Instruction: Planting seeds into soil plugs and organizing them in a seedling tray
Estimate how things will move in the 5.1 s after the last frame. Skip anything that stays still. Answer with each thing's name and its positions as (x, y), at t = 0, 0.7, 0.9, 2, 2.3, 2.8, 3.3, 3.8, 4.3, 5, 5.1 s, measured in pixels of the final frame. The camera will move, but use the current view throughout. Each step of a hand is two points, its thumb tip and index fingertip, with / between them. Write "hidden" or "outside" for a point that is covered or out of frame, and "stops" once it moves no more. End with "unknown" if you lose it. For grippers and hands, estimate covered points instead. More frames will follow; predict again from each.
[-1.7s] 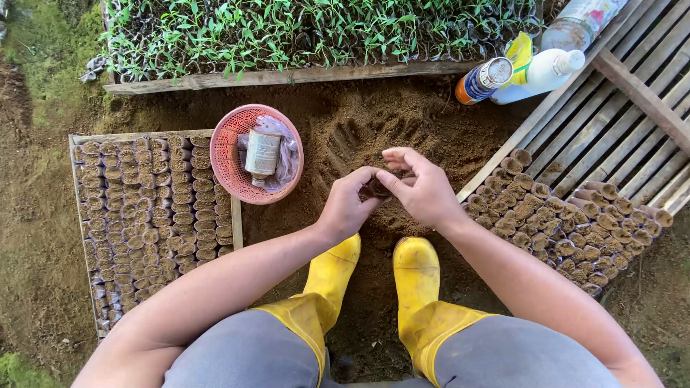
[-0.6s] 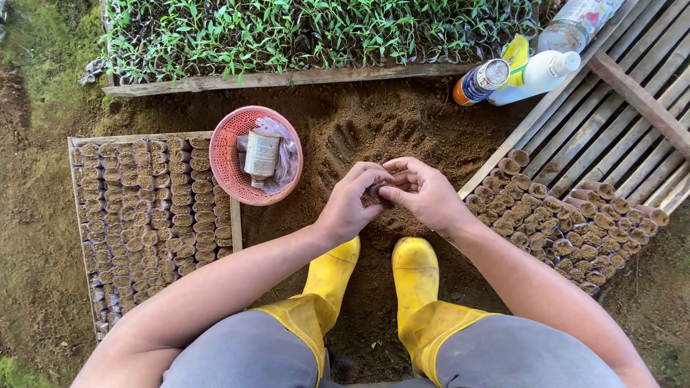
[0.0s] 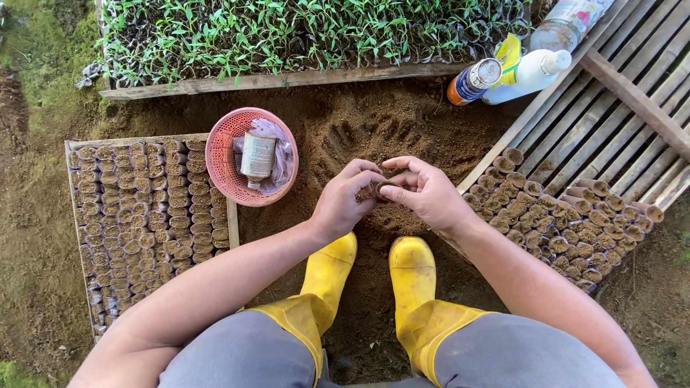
soil-filled plastic sleeve plug: (378, 189) (385, 188) (391, 182) (497, 161) (552, 160) (637, 187) (631, 201) stops
left hand: (386, 199)/(384, 182) (399, 201)/(403, 178) (398, 192)/(400, 171) (493, 179)/(509, 142) (515, 169)/(542, 140) (599, 183)/(620, 158) (607, 203)/(627, 184) (605, 207)/(621, 192) (611, 213)/(629, 195) (550, 154)/(536, 160) (503, 142)/(498, 152)
right hand: (381, 190)/(383, 163) (383, 189)/(386, 161) (407, 164)/(400, 157) (536, 161)/(531, 158) (574, 162)/(572, 162) (661, 190)/(658, 188) (651, 204)/(649, 202) (655, 202)/(652, 192) (646, 205)/(636, 193) (610, 152)/(584, 151) (571, 138)/(547, 142)

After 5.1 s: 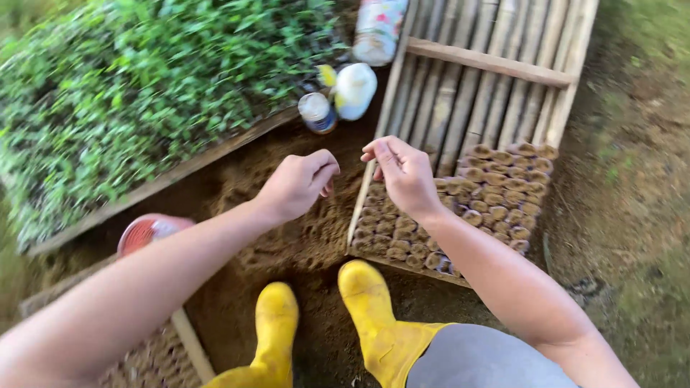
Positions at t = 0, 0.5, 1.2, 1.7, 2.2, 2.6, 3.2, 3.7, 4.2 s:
small clear plastic planting sleeve: hidden hidden hidden (191, 271) (196, 252) (198, 250) (210, 247) (210, 246) (251, 251)
flat empty clear plastic sleeve: hidden hidden hidden (77, 332) (46, 358) stops
left hand: (334, 166)/(337, 175) (175, 230)/(173, 228) (166, 253)/(166, 260) (186, 259)/(191, 271) (167, 249)/(174, 258) (172, 249)/(179, 257) (158, 253)/(176, 250) (211, 253)/(204, 244) (248, 249)/(247, 245)
right hand: (378, 142)/(364, 152) (231, 231)/(227, 235) (229, 254)/(226, 258) (191, 267)/(185, 257) (201, 244)/(201, 246) (200, 243)/(200, 244) (210, 243)/(212, 242) (211, 242)/(209, 243) (249, 253)/(246, 250)

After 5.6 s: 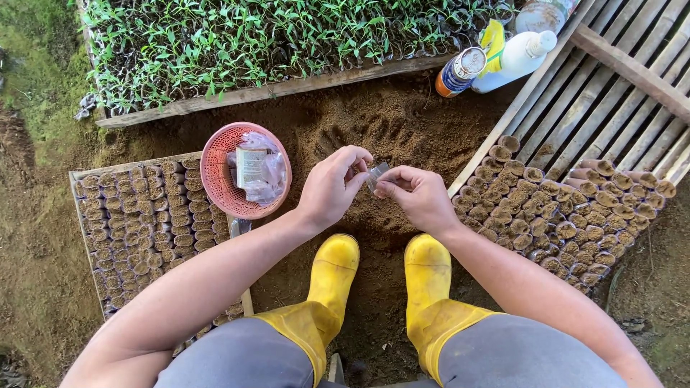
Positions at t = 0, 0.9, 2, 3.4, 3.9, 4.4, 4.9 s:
small clear plastic planting sleeve: (376, 177) (358, 163) (364, 177) stops
left hand: (367, 175)/(371, 159) (350, 171)/(353, 166) (352, 202)/(363, 187) (350, 204)/(372, 181) (349, 202)/(366, 188) (357, 204)/(367, 187) (347, 205)/(369, 186)
right hand: (373, 185)/(373, 185) (394, 164)/(389, 153) (375, 182)/(360, 165) (383, 182)/(370, 172) (397, 214)/(387, 211) (386, 173)/(367, 171) (402, 217)/(391, 214)

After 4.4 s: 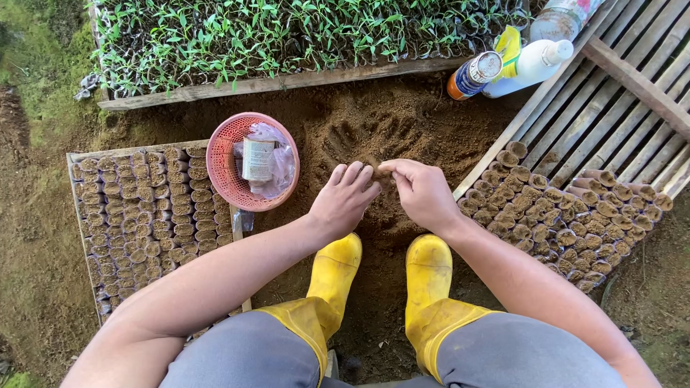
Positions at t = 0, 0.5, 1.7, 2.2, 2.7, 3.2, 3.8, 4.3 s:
small clear plastic planting sleeve: (375, 175) (373, 178) (377, 180) (376, 181) (376, 182) (378, 193) stops
left hand: (364, 201)/(375, 185) (354, 202)/(377, 184) (359, 204)/(377, 189) (382, 207)/(390, 198) (359, 156)/(383, 160) (365, 159)/(393, 182) (374, 162)/(400, 181) (376, 159)/(401, 179)
right hand: (397, 172)/(378, 169) (406, 217)/(395, 213) (386, 180)/(379, 175) (393, 187)/(379, 177) (386, 185)/(375, 171) (382, 192)/(384, 183) (381, 200)/(385, 185) (389, 192)/(388, 180)

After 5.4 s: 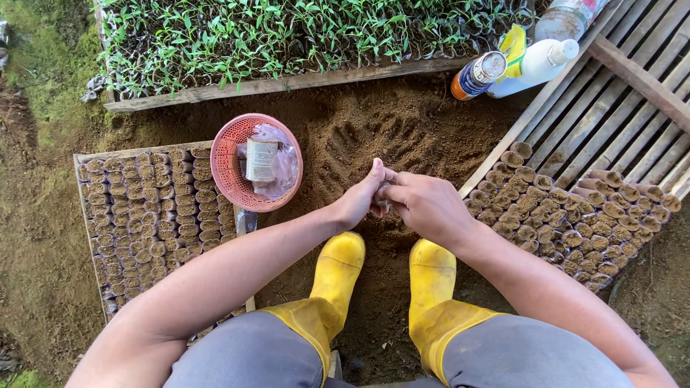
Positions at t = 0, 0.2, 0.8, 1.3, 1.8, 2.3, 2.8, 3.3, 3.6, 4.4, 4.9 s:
left hand: (377, 160)/(403, 185) (379, 161)/(404, 186) (366, 154)/(395, 184) (372, 153)/(398, 176) (356, 144)/(395, 163) (366, 148)/(407, 170) (384, 158)/(412, 177) (411, 213)/(408, 189) (409, 213)/(407, 193) (405, 213)/(407, 193) (403, 204)/(404, 187)
right hand: (390, 200)/(390, 201) (382, 202)/(383, 200) (456, 95)/(453, 88) (386, 184)/(388, 168) (392, 187)/(395, 167) (389, 182)/(398, 173) (387, 195)/(397, 178) (394, 199)/(401, 187) (392, 201)/(403, 185) (409, 177)/(410, 174) (396, 223)/(396, 207)

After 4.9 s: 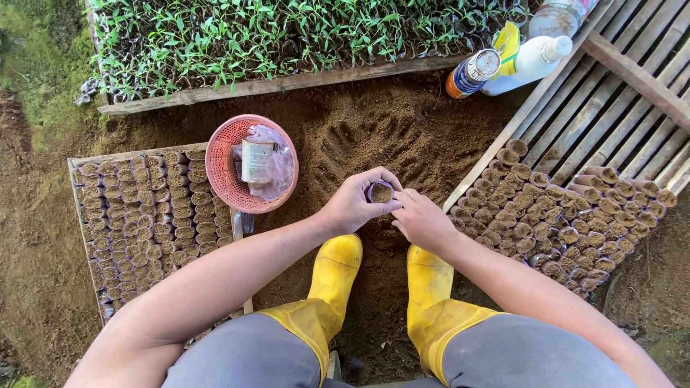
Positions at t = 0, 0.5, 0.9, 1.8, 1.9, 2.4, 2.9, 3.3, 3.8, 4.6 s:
small clear plastic planting sleeve: (379, 193) (378, 189) (377, 188) (377, 190) (378, 189) (379, 193) (376, 193) (377, 191) (368, 176) (375, 185)
left hand: (399, 204)/(400, 187) (401, 205)/(398, 178) (397, 205)/(394, 177) (390, 204)/(391, 181) (389, 204)/(391, 183) (395, 204)/(397, 190) (389, 206)/(397, 190) (390, 207)/(396, 188) (383, 188)/(381, 170) (387, 196)/(390, 183)
right hand: (394, 223)/(393, 206) (406, 166)/(403, 145) (410, 188)/(405, 181) (401, 179)/(381, 179) (402, 182)/(387, 182) (402, 194)/(392, 192) (403, 197)/(369, 194) (402, 191)/(385, 197) (400, 182)/(398, 170) (387, 188)/(374, 182)

